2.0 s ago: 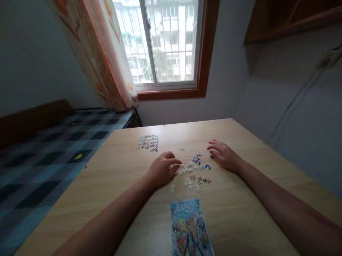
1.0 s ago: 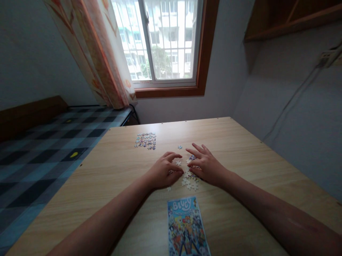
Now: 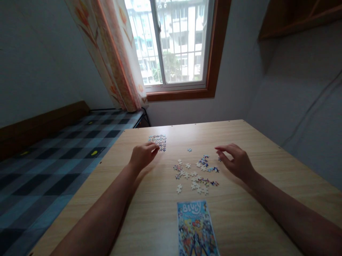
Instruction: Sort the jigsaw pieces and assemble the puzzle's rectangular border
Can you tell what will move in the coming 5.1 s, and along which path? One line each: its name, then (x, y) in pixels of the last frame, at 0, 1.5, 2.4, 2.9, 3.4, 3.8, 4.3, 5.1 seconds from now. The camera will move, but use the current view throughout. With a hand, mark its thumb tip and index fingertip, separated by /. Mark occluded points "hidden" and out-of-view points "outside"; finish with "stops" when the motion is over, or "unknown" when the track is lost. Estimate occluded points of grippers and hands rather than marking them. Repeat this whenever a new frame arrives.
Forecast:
dark blue patterned jigsaw piece: (220, 159) (220, 159) (220, 159) (220, 159) (220, 159) (221, 158) (222, 157) (199, 171)
left hand: (159, 148)/(160, 149) (156, 151)/(156, 151) (155, 150)/(155, 150) (155, 150)/(156, 151) (152, 148)/(153, 147) (151, 147)/(152, 145) (151, 145)/(151, 145) (198, 173)/(196, 175)
right hand: (219, 153)/(215, 150) (222, 151)/(217, 149) (224, 154)/(221, 153) (222, 157)/(220, 157) (219, 160)/(219, 159) (221, 161)/(220, 159) (221, 160)/(220, 159) (204, 174)/(197, 162)

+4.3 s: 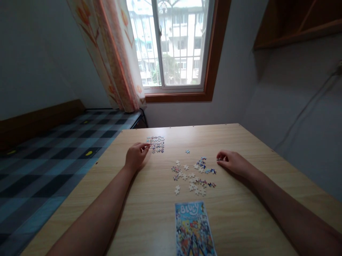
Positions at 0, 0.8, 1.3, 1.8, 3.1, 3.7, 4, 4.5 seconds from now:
dark blue patterned jigsaw piece: (219, 159) (197, 173) (143, 156) (144, 155) (146, 150) (149, 151) stops
left hand: (149, 146)/(149, 146) (196, 174)/(194, 177) (143, 156)/(139, 160) (143, 154)/(144, 156) (144, 148)/(145, 148) (149, 150)/(150, 150) (149, 151)/(150, 151) (149, 148)/(149, 148)
right hand: (218, 162)/(217, 161) (202, 175)/(195, 163) (215, 156)/(209, 148) (216, 157)/(209, 156) (213, 161)/(207, 161) (216, 155)/(211, 153) (213, 156)/(208, 154) (210, 160)/(203, 160)

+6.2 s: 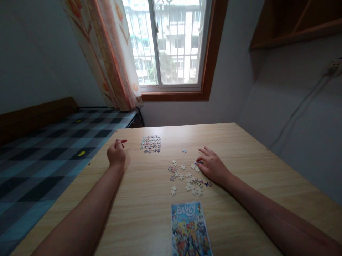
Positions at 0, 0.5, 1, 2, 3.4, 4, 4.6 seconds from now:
dark blue edge jigsaw piece: (197, 163) (199, 161) (200, 158) (138, 152) (141, 152) stops
left hand: (117, 140)/(125, 140) (119, 140)/(126, 141) (180, 157)/(182, 156) (138, 152)/(139, 151) (140, 150)/(135, 154) (138, 147)/(134, 154) (131, 144)/(130, 147)
right hand: (198, 164)/(197, 163) (201, 162)/(200, 163) (201, 160)/(201, 160) (214, 152)/(211, 147) (212, 155)/(207, 154) (217, 152)/(211, 148) (219, 155)/(216, 147)

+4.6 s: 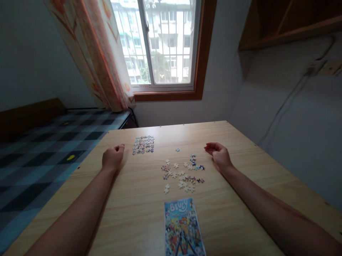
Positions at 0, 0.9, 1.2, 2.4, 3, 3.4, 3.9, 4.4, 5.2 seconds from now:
left hand: (123, 145)/(123, 148) (124, 146)/(124, 149) (124, 145)/(123, 149) (122, 145)/(122, 148) (126, 146)/(126, 152) (141, 151)/(139, 155) (160, 156)/(160, 159) (163, 165)/(163, 163) (168, 173)/(172, 168)
right hand: (211, 152)/(208, 145) (205, 153)/(200, 149) (204, 153)/(198, 151) (202, 154)/(196, 151) (203, 155)/(196, 152) (201, 155)/(195, 151) (197, 152)/(192, 150) (192, 158)/(186, 156) (182, 177)/(173, 170)

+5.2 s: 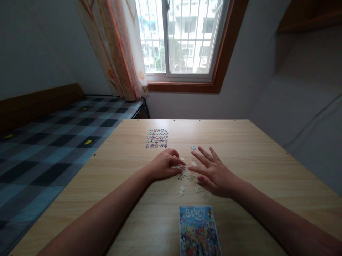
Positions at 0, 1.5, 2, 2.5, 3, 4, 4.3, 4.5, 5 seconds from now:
left hand: (182, 171)/(186, 167) (180, 188)/(178, 186) (183, 195)/(189, 189) (182, 192)/(187, 188) (187, 191)/(195, 192) (191, 189)/(192, 189) (200, 187)/(200, 185) (204, 196)/(208, 182) (202, 195)/(209, 179)
right hand: (197, 177)/(188, 169) (209, 164)/(207, 170) (202, 181)/(202, 178) (209, 171)/(210, 172) (211, 165)/(211, 165) (223, 173)/(220, 177) (222, 174)/(219, 177) (224, 173)/(221, 175) (226, 167)/(221, 168)

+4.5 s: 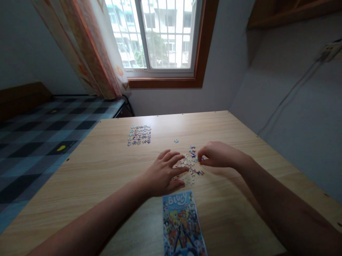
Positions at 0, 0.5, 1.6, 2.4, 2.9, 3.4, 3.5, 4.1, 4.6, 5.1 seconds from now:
left hand: (185, 184)/(189, 171) (185, 184)/(191, 169) (169, 156)/(171, 164) (176, 165)/(179, 155) (178, 171)/(181, 157) (177, 172)/(182, 160) (177, 172)/(182, 161) (162, 150)/(167, 149) (158, 151)/(165, 148) (162, 151)/(166, 150)
right hand: (204, 161)/(201, 164) (205, 155)/(202, 157) (206, 156)/(201, 157) (207, 154)/(202, 155) (204, 154)/(202, 156) (201, 151)/(194, 154) (201, 151)/(193, 154) (200, 145)/(192, 143) (180, 161)/(175, 158) (177, 162)/(177, 161)

